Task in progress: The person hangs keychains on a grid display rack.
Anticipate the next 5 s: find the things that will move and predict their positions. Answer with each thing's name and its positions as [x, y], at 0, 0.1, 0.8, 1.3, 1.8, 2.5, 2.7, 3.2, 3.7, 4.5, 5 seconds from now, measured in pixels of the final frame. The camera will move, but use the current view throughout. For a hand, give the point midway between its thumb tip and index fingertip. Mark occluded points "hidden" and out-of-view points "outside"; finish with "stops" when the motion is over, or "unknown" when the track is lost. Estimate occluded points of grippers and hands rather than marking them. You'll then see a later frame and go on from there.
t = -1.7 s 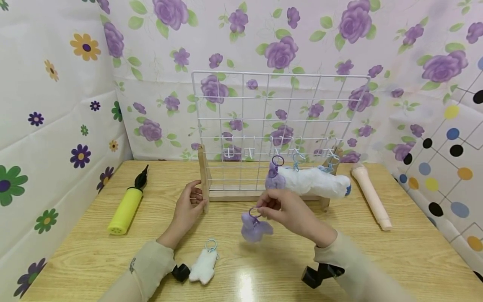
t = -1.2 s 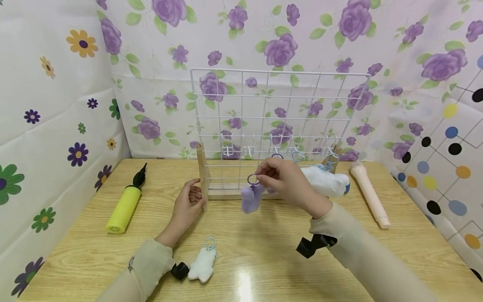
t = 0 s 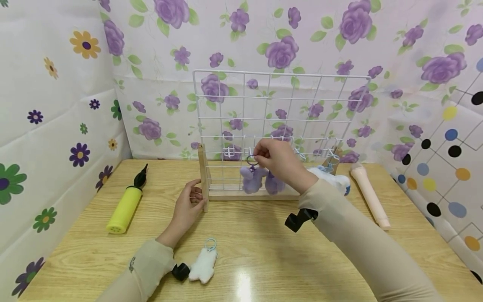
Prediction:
right hand: [252, 158] [252, 158] [251, 157] [253, 155] [255, 159] [251, 187] [247, 195] [236, 215] [224, 228] [210, 239] [208, 242]

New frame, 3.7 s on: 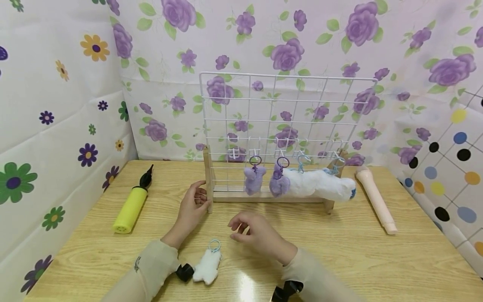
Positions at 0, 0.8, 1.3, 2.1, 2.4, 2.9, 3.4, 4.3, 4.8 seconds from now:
small white plush keychain: [208, 266] [208, 266] [208, 266] [208, 266] [207, 266] [207, 267] [207, 267] [222, 254] [229, 237]
right hand: [228, 229] [214, 240] [213, 242] [215, 243] [213, 244] [212, 244] [213, 244] [221, 233] [229, 216]

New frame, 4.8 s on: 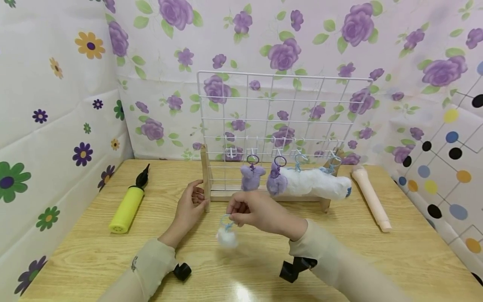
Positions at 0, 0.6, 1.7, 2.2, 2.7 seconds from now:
small white plush keychain: [226, 236] [235, 204] [232, 178] stops
right hand: [227, 215] [231, 184] [232, 155] stops

